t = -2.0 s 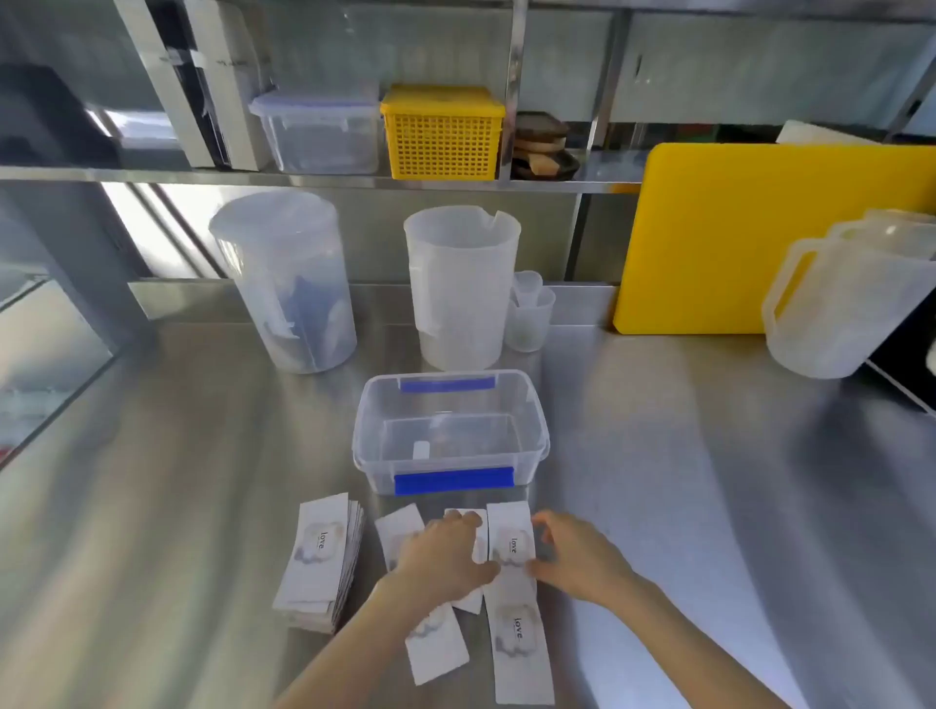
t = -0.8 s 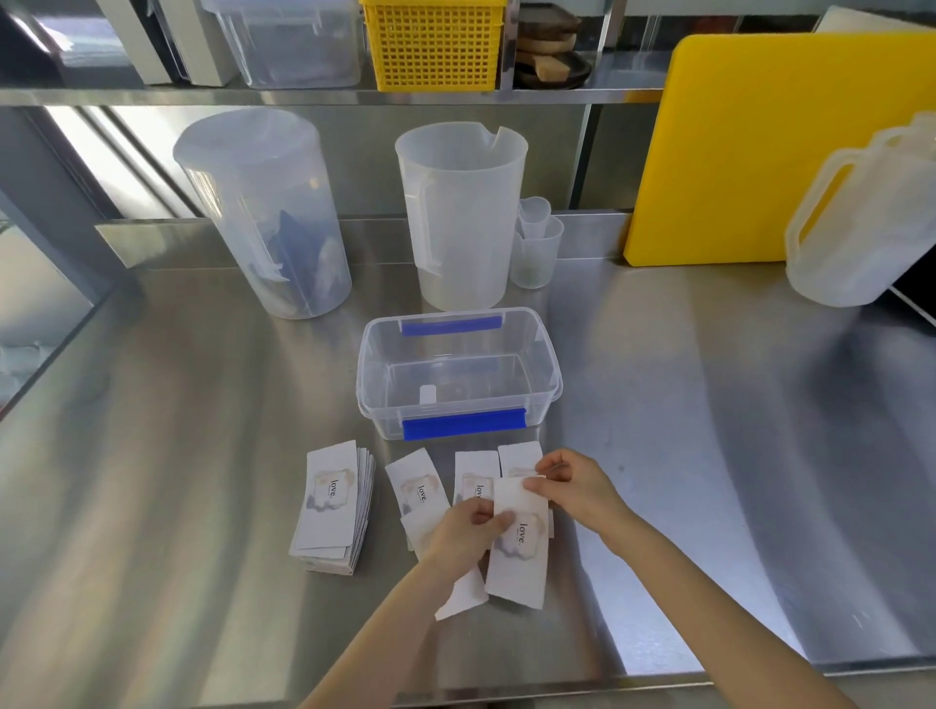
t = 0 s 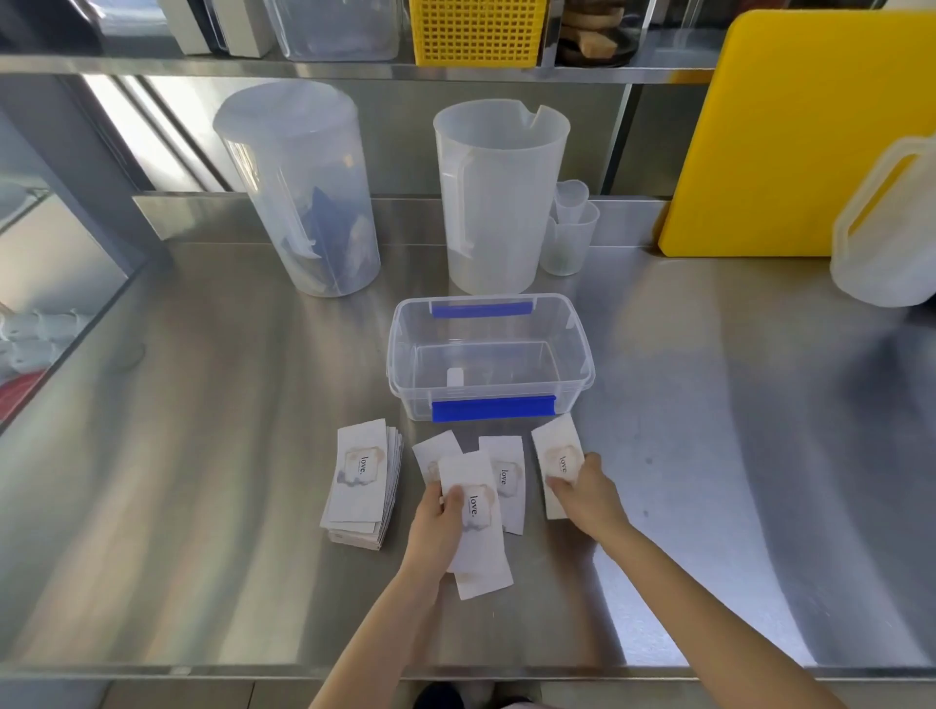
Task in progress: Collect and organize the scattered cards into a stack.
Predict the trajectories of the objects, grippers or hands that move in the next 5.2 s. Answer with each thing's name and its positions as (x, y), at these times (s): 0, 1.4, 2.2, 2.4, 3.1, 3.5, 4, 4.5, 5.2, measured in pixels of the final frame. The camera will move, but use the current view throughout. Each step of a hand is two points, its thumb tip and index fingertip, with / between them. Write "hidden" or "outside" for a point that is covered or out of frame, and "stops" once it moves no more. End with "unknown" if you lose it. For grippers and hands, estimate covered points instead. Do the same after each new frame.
white love card: (472, 509) (388, 525) hidden hidden hidden hidden hidden hidden hidden
white love card: (560, 463) (463, 519) (398, 524) (396, 521) (401, 518) hidden hidden hidden hidden
white love card: (505, 481) (505, 481) (494, 488) (495, 488) (454, 485) (406, 514) (395, 520) (421, 509) hidden
white love card: (436, 458) (436, 458) (436, 458) (436, 458) (436, 458) (436, 458) (449, 474) (463, 485) (505, 473)
left hand: (455, 485)/(461, 491) (374, 501)/(380, 495) (389, 498)/(391, 480) (388, 495)/(389, 478) (401, 490)/(401, 474) (388, 496)/(387, 478) (378, 502)/(372, 482) (418, 484)/(415, 462) (475, 473)/(464, 445)
right hand: (548, 475)/(572, 466) (468, 509)/(484, 499) (480, 477)/(493, 460) (481, 487)/(528, 471) (459, 474)/(468, 474) (447, 464)/(449, 465) (447, 488)/(473, 472) (462, 492)/(466, 486) (536, 475)/(518, 449)

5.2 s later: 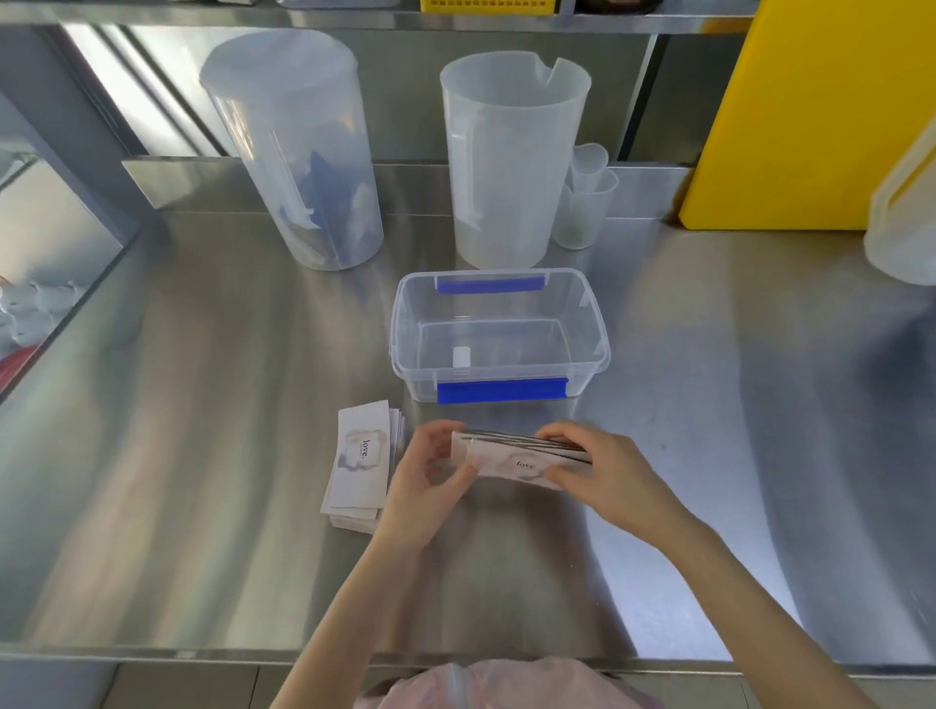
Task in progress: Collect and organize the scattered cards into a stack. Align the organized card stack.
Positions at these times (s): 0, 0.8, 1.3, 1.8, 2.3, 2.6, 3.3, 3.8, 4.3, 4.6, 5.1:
white love card: (515, 462) (506, 468) (511, 459) (446, 412) (355, 446) (359, 457) hidden hidden hidden hidden hidden
stack of white love cards: (361, 465) (361, 465) (361, 465) (361, 465) (361, 465) (359, 468) (368, 464) (436, 471) (476, 467) (492, 469) (499, 465)
left hand: (483, 460)/(471, 432) (482, 470)/(467, 449) (482, 465)/(478, 451) (430, 388)/(421, 379) (353, 413)/(348, 406) (352, 427)/(331, 420) (374, 435)/(383, 452) (427, 461)/(430, 444) (483, 508)/(456, 428) (482, 506)/(454, 423) (496, 507)/(450, 414)
right hand: (547, 464)/(529, 436) (531, 473)/(542, 434) (530, 473)/(538, 438) (474, 429)/(474, 416) (362, 471)/(394, 442) (364, 478)/(402, 444) (382, 479)/(388, 448) (438, 473)/(441, 426) (492, 504)/(464, 415) (499, 470)/(519, 386) (504, 509)/(549, 420)

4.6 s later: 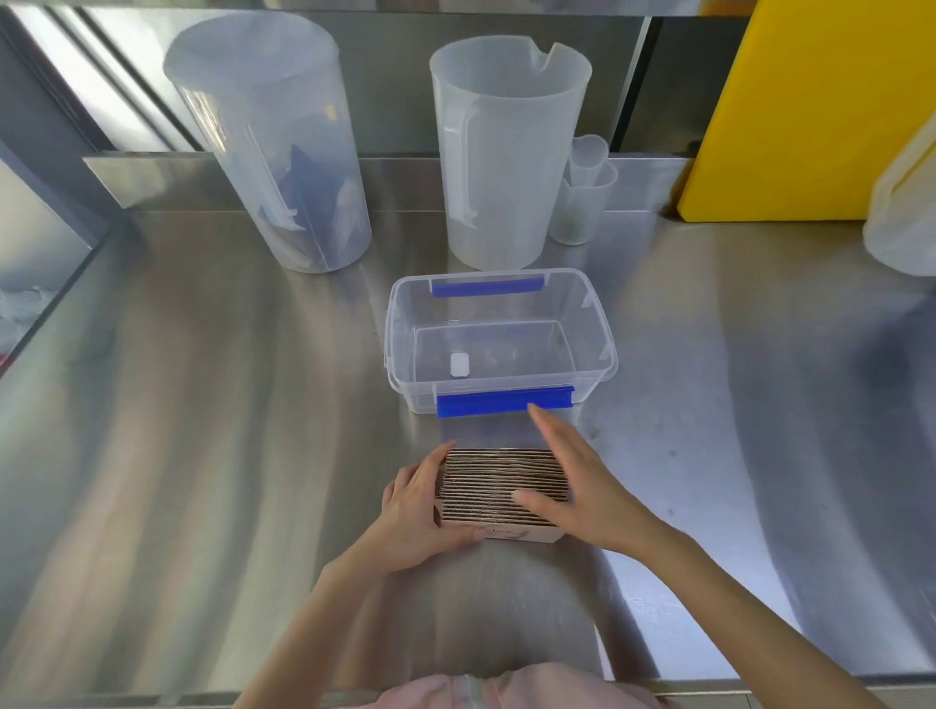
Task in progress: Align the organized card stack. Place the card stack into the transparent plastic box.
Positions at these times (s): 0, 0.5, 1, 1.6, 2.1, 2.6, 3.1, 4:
stack of white love cards: (502, 493) (508, 487) (505, 483) (499, 466) (498, 458) (485, 400) (462, 312) (425, 347)
left hand: (490, 528)/(456, 437) (505, 530)/(453, 430) (494, 524)/(453, 435) (486, 501)/(459, 442) (487, 476)/(469, 416) (470, 398)/(464, 369) (396, 310)/(395, 304) (392, 336)/(393, 319)
right hand: (508, 491)/(526, 400) (513, 529)/(556, 432) (507, 523)/(541, 432) (509, 505)/(521, 451) (484, 462)/(478, 389) (485, 383)/(485, 378) (459, 287)/(465, 314) (422, 337)/(426, 355)

